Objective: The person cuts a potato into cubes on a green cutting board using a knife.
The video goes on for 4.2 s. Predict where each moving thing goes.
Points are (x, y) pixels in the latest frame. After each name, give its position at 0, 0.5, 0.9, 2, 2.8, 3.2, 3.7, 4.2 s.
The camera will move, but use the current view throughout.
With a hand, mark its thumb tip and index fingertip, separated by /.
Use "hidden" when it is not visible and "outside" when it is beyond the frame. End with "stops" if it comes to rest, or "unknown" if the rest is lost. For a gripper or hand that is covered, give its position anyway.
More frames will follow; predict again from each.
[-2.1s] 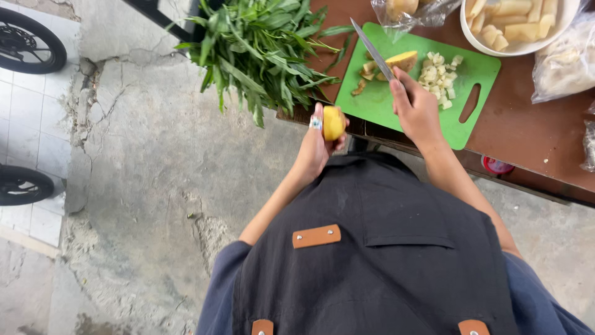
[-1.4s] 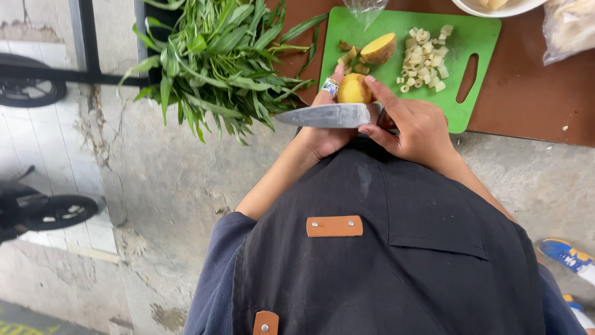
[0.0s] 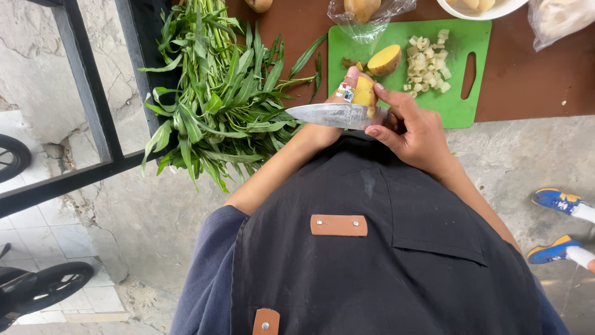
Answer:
kitchen knife: (351, 116) (349, 102) (354, 111) (335, 108) (347, 82) (347, 60) (331, 99) (332, 106)
yellow peeled potato half: (363, 92) (360, 88) (364, 89) (354, 84) (352, 101) (312, 78) (339, 79) (340, 83)
left hand: (348, 71)/(374, 99) (345, 75)/(367, 86) (347, 80)/(370, 84) (317, 71)/(364, 78) (328, 85)/(360, 81) (270, 60)/(316, 61) (308, 64)/(344, 73) (308, 66)/(342, 75)
right hand: (368, 132)/(380, 88) (363, 119)/(376, 86) (370, 127)/(381, 88) (352, 125)/(373, 79) (374, 106)/(369, 87) (368, 83)/(361, 72) (348, 115)/(360, 70) (350, 123)/(360, 77)

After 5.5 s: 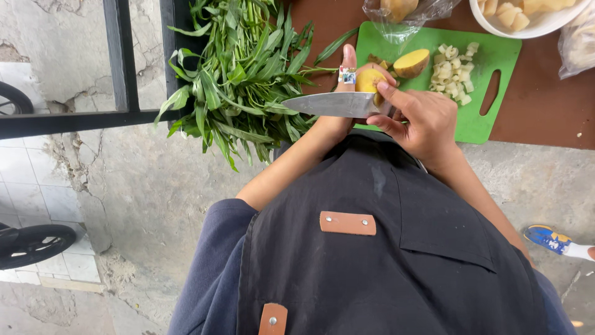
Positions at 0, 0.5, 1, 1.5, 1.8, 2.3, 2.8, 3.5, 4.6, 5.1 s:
kitchen knife: (351, 105) (355, 114) (355, 126) (359, 125) (355, 113) (362, 89) (365, 64) (351, 101) (352, 109) (354, 97)
yellow peeled potato half: (370, 83) (370, 90) (369, 100) (371, 100) (370, 97) (367, 107) (353, 87) (366, 89) stops
left hand: (343, 52)/(387, 85) (344, 68)/(384, 91) (346, 85)/(382, 99) (349, 82)/(384, 101) (346, 77)/(384, 100) (350, 92)/(384, 96) (324, 57)/(371, 80) (345, 76)/(378, 87) (341, 71)/(379, 84) (349, 73)/(381, 82)
right hand: (366, 120)/(383, 83) (374, 130)/(386, 88) (378, 142)/(390, 89) (380, 139)/(389, 99) (377, 128)/(385, 98) (386, 109)/(386, 96) (391, 94)/(388, 61) (372, 118)/(380, 90) (371, 125)/(386, 79) (372, 112)/(383, 86)

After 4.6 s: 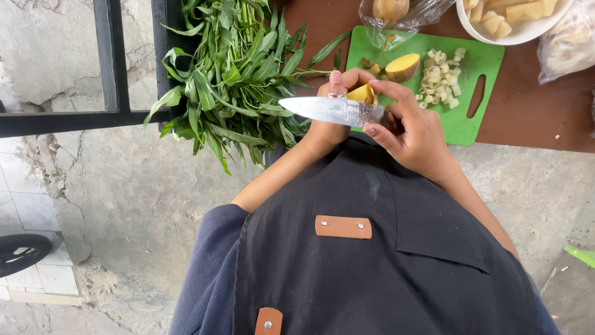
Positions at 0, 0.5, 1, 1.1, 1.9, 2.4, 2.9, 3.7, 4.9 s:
kitchen knife: (346, 112) (348, 99) (380, 63) (382, 66) (340, 100) (344, 101) (342, 97) (338, 93) (339, 112)
yellow peeled potato half: (362, 94) (364, 91) (361, 96) (356, 92) (352, 77) (351, 78) (354, 81) (353, 87) (350, 93)
left hand: (336, 73)/(372, 87) (344, 75)/(375, 85) (342, 75)/(374, 81) (332, 67)/(375, 75) (330, 62)/(352, 59) (297, 72)/(345, 63) (326, 76)/(346, 65) (341, 83)/(345, 73) (312, 67)/(371, 76)
right hand: (365, 128)/(381, 83) (365, 115)/(377, 89) (396, 87)/(380, 84) (398, 86)/(380, 83) (354, 117)/(377, 71) (353, 120)/(374, 69) (358, 114)/(375, 79) (356, 113)/(377, 82) (355, 126)/(368, 87)

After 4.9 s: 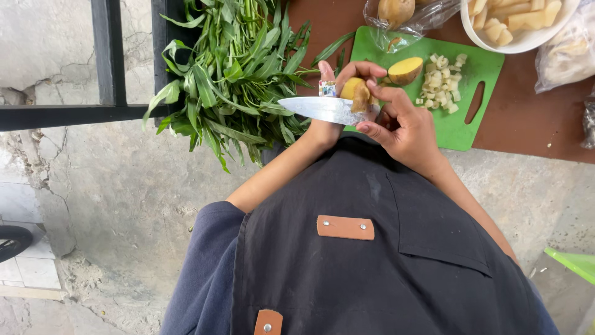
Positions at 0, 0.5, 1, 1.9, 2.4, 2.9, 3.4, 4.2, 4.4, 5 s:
kitchen knife: (342, 111) (338, 97) (341, 94) (343, 100) (343, 100) (343, 94) (346, 84) (351, 68) (338, 94) (337, 93)
yellow peeled potato half: (355, 92) (353, 95) (360, 84) (356, 88) (355, 86) (356, 97) (348, 97) (341, 82) (353, 80) (352, 81)
left hand: (318, 63)/(377, 76) (323, 64)/(375, 81) (328, 65)/(366, 74) (317, 65)/(361, 76) (315, 62)/(364, 78) (328, 68)/(363, 87) (328, 68)/(358, 81) (317, 62)/(346, 66) (326, 66)/(362, 67) (328, 68)/(361, 70)
right hand: (358, 125)/(373, 87) (355, 115)/(367, 91) (355, 115)/(380, 74) (360, 119)/(373, 83) (360, 119)/(375, 81) (361, 111)/(370, 91) (362, 103)/(364, 86) (366, 91)/(366, 70) (350, 109)/(365, 68) (349, 108)/(364, 73)

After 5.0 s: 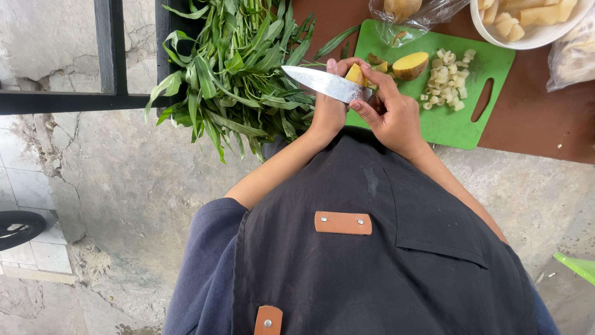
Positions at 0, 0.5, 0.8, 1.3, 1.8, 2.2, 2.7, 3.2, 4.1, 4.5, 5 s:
kitchen knife: (339, 88) (337, 80) (337, 80) (342, 92) (371, 80) (403, 79) (440, 97) (454, 105) (426, 119) (424, 140) (425, 79)
yellow peeled potato half: (355, 76) (355, 78) (353, 83) (359, 91) (355, 87) (326, 81) (348, 96) (380, 99) (375, 96) (371, 94) (367, 99)
pile of potato peels: (377, 63) (377, 63) (377, 63) (377, 63) (377, 63) (377, 63) (377, 63) (377, 63) (440, 91) (365, 41) (365, 41)
left hand: (331, 63)/(365, 66) (340, 69)/(361, 69) (341, 78)/(361, 72) (340, 74)/(368, 78) (331, 65)/(370, 70) (300, 59)/(329, 49) (326, 66)/(363, 80) (369, 69)/(392, 90) (366, 68)/(388, 86) (361, 68)/(383, 82) (360, 80)/(367, 88)
right hand: (351, 104)/(367, 68) (353, 97)/(366, 78) (354, 97)/(362, 80) (360, 107)/(372, 89) (379, 84)/(370, 77) (391, 101)/(408, 69) (423, 111)/(449, 83) (437, 120)/(442, 111) (420, 142)/(430, 133) (433, 157)/(439, 143) (428, 106)/(436, 97)

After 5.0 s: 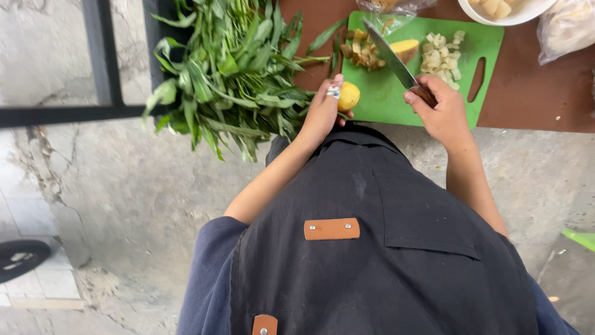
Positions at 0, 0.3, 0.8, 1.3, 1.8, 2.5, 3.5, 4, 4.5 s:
kitchen knife: (402, 71) (389, 80) (369, 71) (364, 71) (368, 78) (364, 72) (366, 74) (376, 73) (372, 77)
yellow peeled potato half: (347, 96) (355, 85) (345, 69) (350, 77) (353, 78) (358, 78) (357, 76) (344, 74) (335, 63)
left hand: (337, 78)/(346, 85) (357, 66)/(346, 71) (345, 90)/(337, 75) (360, 89)/(342, 68) (358, 111)/(348, 86) (361, 112)/(357, 86) (357, 102)/(350, 72) (348, 80)/(332, 73) (339, 73)/(327, 57)
right hand: (408, 97)/(414, 88) (398, 105)/(399, 96) (379, 94)/(386, 85) (382, 97)/(389, 88) (384, 100)/(399, 99) (381, 95)/(397, 92) (376, 93)/(392, 89) (390, 95)/(397, 76) (389, 97)/(395, 98)

